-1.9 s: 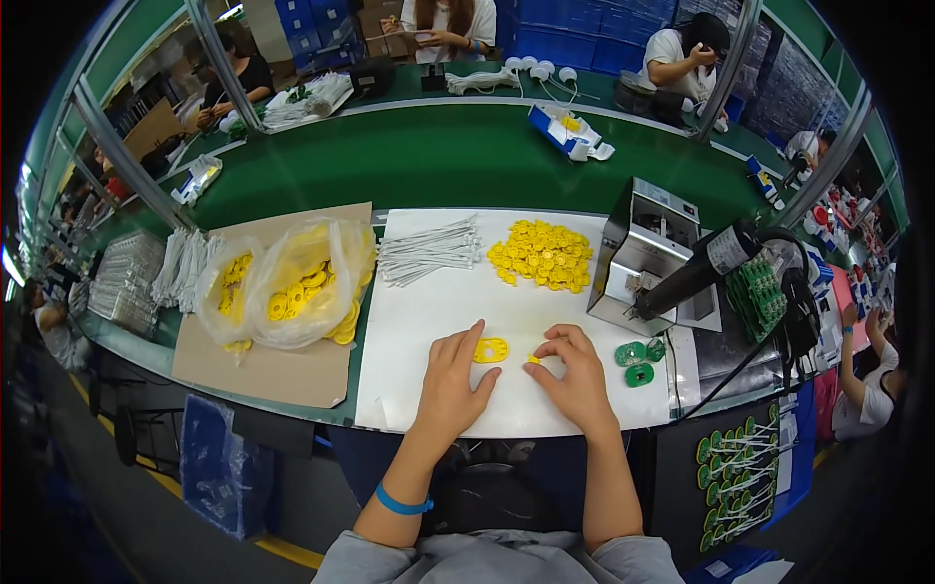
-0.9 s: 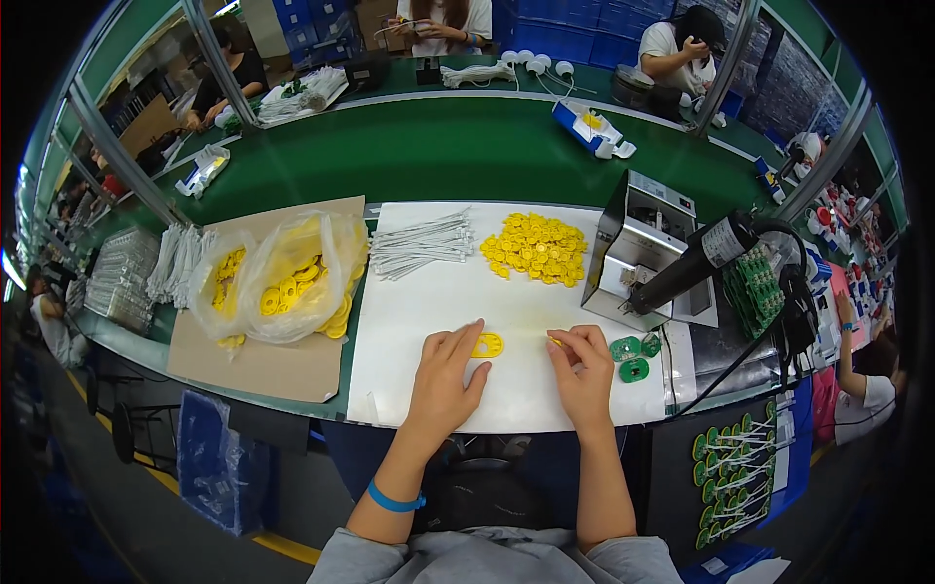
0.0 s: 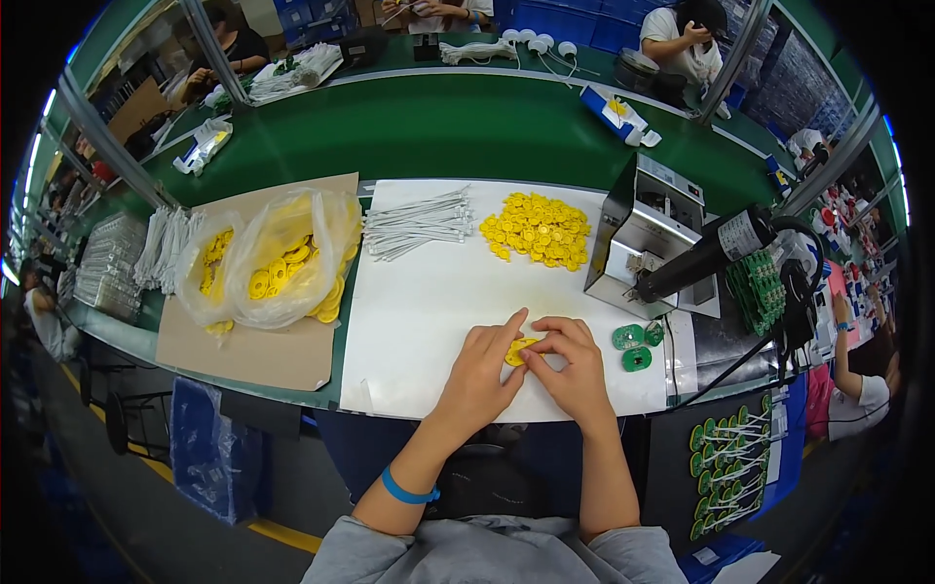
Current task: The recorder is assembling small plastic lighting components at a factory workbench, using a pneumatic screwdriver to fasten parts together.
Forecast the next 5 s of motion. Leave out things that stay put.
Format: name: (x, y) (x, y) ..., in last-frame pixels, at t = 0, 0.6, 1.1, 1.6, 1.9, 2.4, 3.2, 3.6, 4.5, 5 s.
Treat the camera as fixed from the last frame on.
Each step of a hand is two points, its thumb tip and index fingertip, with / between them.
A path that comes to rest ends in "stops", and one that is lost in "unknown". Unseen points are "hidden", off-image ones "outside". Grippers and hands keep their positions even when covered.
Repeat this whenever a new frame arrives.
yellow oval plastic cover: (536, 352) (537, 355) (534, 354) (541, 353) (545, 352) (563, 353) (553, 354) (558, 353) hidden hidden
green oval circuit board: (628, 337) (628, 337) (594, 347) (535, 361) (540, 361) (555, 364) (553, 366) (560, 365) (552, 355) (553, 357)
green oval circuit board: (636, 359) (636, 359) (636, 359) (636, 359) (636, 359) (636, 359) (636, 359) (636, 359) (646, 343) (649, 344)
right hand: (528, 357)/(532, 349) (614, 346)/(625, 330) (611, 349)/(617, 327) (546, 356)/(545, 348) (552, 351)/(553, 342) (567, 357)/(560, 350) (566, 357)/(561, 354) (570, 356)/(567, 355) (635, 334)/(643, 330) (636, 333)/(640, 332)

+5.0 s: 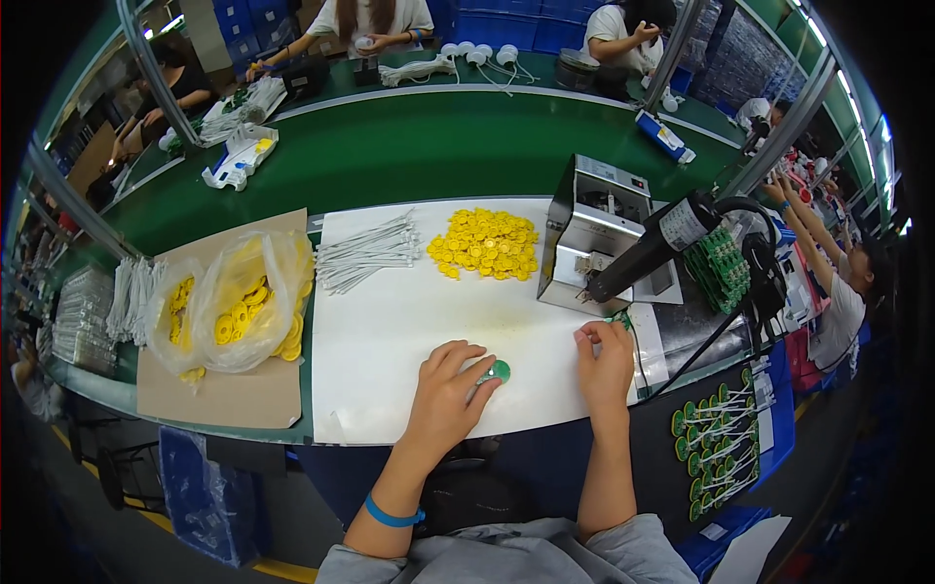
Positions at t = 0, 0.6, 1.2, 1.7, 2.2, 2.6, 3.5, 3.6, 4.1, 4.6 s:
green oval circuit board: (495, 372) (507, 377) (526, 392) (524, 390) (520, 376) (511, 375) (533, 369) (538, 370) (556, 335) (544, 323)
green oval circuit board: (596, 346) (623, 344) (654, 342) (654, 342) (618, 337) (604, 335) stops
black powered screwdriver: (653, 248) (653, 248) (653, 248) (653, 248) (653, 248) (653, 248) (653, 248) (653, 248) (676, 271) (664, 211)
left hand: (495, 384)/(493, 362) (505, 389)/(504, 367) (525, 405)/(524, 381) (522, 405)/(520, 381) (518, 387)/(515, 364) (509, 388)/(505, 364) (532, 383)/(539, 356) (535, 383)/(541, 358) (551, 352)/(557, 340) (539, 338)/(543, 329)
right hand: (582, 336)/(585, 335) (596, 344)/(601, 343) (737, 246)/(734, 243) (716, 267)/(713, 253) (619, 354)/(630, 334) (534, 391)/(536, 364) (570, 365)/(568, 350) (641, 327)/(642, 316) (682, 255)/(715, 226) (634, 192)/(649, 189)

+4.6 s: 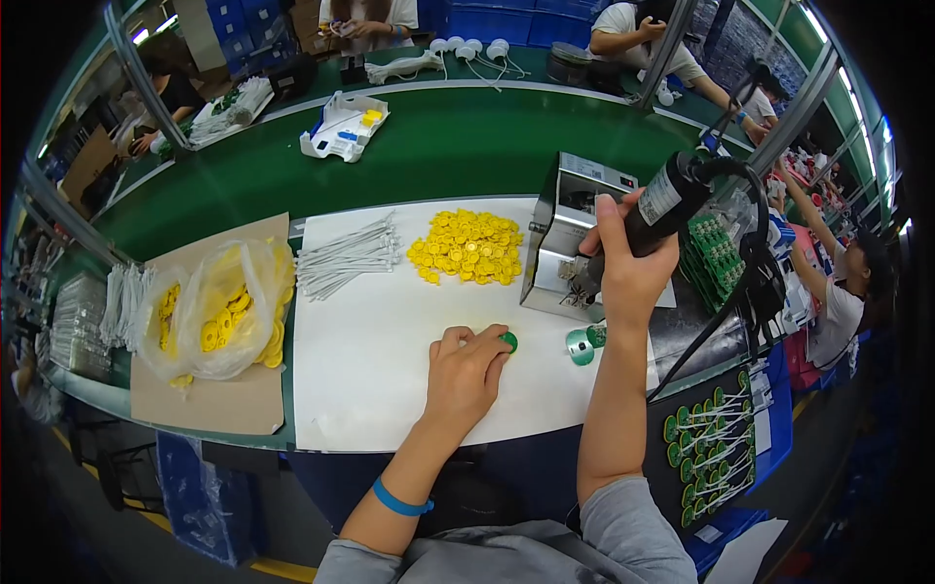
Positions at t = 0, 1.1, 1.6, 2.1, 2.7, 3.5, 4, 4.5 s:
green oval circuit board: (507, 343) (474, 343) (475, 346) (483, 352) (504, 349) (464, 355) (461, 359) (460, 364)
black powered screwdriver: (652, 215) (587, 299) (564, 281) (600, 277) (647, 229) (575, 301) (547, 300) (569, 298)
left hand: (501, 359)/(505, 350) (472, 359)/(474, 349) (471, 363)/(474, 354) (480, 371)/(482, 359) (504, 374)/(509, 329) (472, 370)/(444, 305) (468, 373)/(439, 307) (463, 381)/(432, 318)
right hand: (601, 201)/(621, 196) (505, 291)/(525, 266) (475, 293)/(495, 281) (537, 278)/(546, 242) (592, 215)/(610, 203) (474, 304)/(499, 265) (435, 324)/(448, 305) (460, 326)/(500, 262)

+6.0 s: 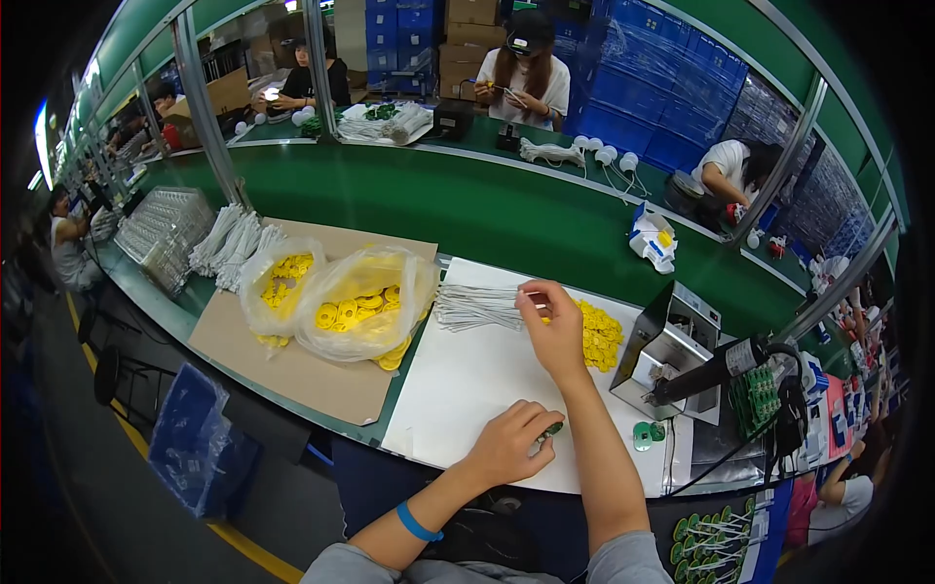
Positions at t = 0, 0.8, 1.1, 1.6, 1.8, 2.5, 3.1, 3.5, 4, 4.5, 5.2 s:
yellow oval plastic cover: hidden (558, 399) (575, 407) (597, 409) (603, 410) (622, 439) (685, 468) (724, 514) (722, 557) hidden hidden
green oval circuit board: (551, 429) (564, 401) (579, 408) (598, 413) (603, 414) (622, 445) (683, 471) (722, 517) (722, 557) hidden hidden
short white cable: (523, 299) (605, 415) (623, 420) (647, 439) (649, 437) (632, 454) (696, 489) (747, 525) (725, 568) hidden hidden
left hand: (546, 441)/(559, 420) (569, 413)/(564, 384) (579, 417)/(584, 389) (589, 418)/(604, 391) (591, 418)/(609, 394) (619, 441)/(630, 432) (680, 460)/(684, 450) (720, 511)/(722, 500) (697, 496)/(702, 487) (682, 482)/(685, 472) (609, 531)/(607, 525)
right hand: (517, 301)/(520, 294) (581, 409)/(586, 397) (595, 413)/(597, 406) (598, 418)/(600, 418) (601, 418)/(601, 418) (613, 458)/(628, 461) (692, 499)/(733, 465) (711, 523)/(728, 514) (722, 560)/(726, 559) (710, 539)/(707, 550) (564, 401)/(572, 374)

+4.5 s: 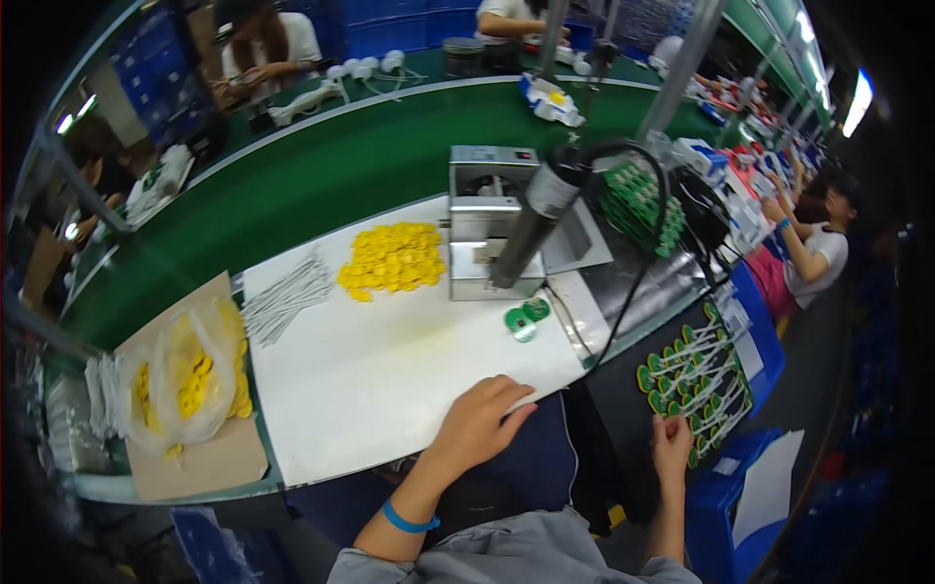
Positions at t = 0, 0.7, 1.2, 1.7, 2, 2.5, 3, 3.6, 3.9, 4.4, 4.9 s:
small yellow plastic button: hidden hidden (310, 405) (318, 398) (323, 395) (347, 383) (351, 384) (351, 384) (351, 384) (343, 380) (339, 388)
yellow oval plastic cover: hidden hidden hidden hidden hidden hidden (143, 403) (286, 422) (285, 419) (281, 415) (319, 402)
left hand: (529, 407)/(526, 389) (424, 531)/(421, 521) (120, 454)/(118, 451) (127, 428)/(120, 419) (131, 423)/(125, 413) (150, 409)/(137, 401) (145, 411)/(134, 396) (282, 418)/(270, 389) (308, 431)/(268, 393) (296, 430)/(256, 388) (335, 418)/(293, 366)
right hand: (656, 416)/(660, 429) (271, 401)/(272, 361) (288, 489)/(281, 456) (301, 485)/(291, 453) (307, 481)/(297, 451) (333, 451)/(324, 424) (353, 413)/(348, 382) (350, 410)/(347, 365) (349, 396)/(349, 378) (328, 391)/(331, 383) (329, 394)/(330, 387)

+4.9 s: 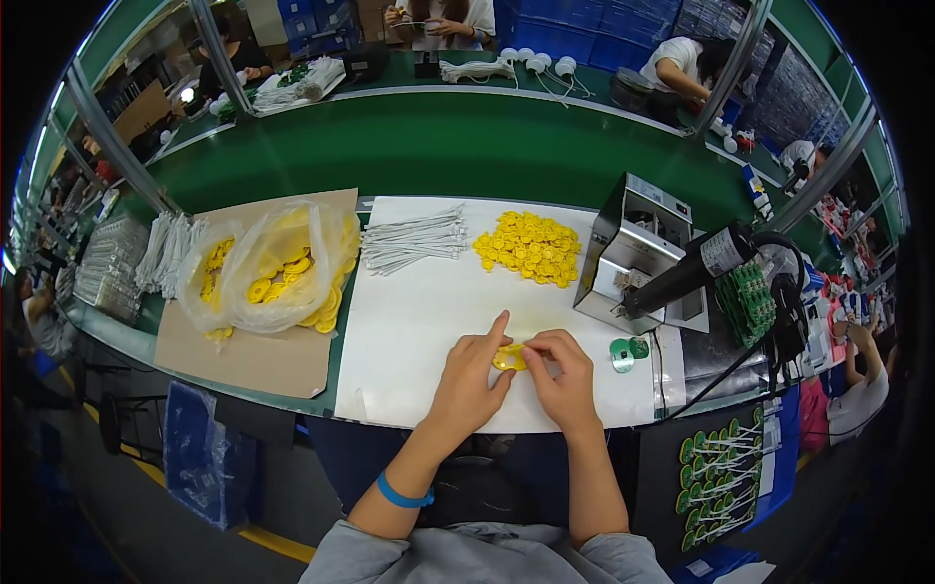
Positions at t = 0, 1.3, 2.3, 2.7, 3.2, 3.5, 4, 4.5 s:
green oval circuit board: (621, 355) (621, 355) (608, 357) (549, 367) (515, 369) (522, 376) stops
yellow oval plastic cover: (508, 356) (517, 347) (497, 352) (497, 354) (522, 351) (530, 353) (543, 356) (536, 358)
left hand: (510, 377)/(504, 312) (510, 364)/(510, 308) (492, 369)/(489, 312) (494, 372)/(488, 310) (519, 380)/(503, 313) (539, 387)/(526, 318) (525, 372)/(520, 321) (520, 371)/(522, 331)
right hand: (524, 352)/(527, 346) (551, 351)/(558, 337) (595, 359)/(602, 343) (542, 363)/(543, 358) (530, 354)/(532, 343) (548, 358)/(542, 351) (555, 358)/(549, 351) (547, 362)/(543, 356)

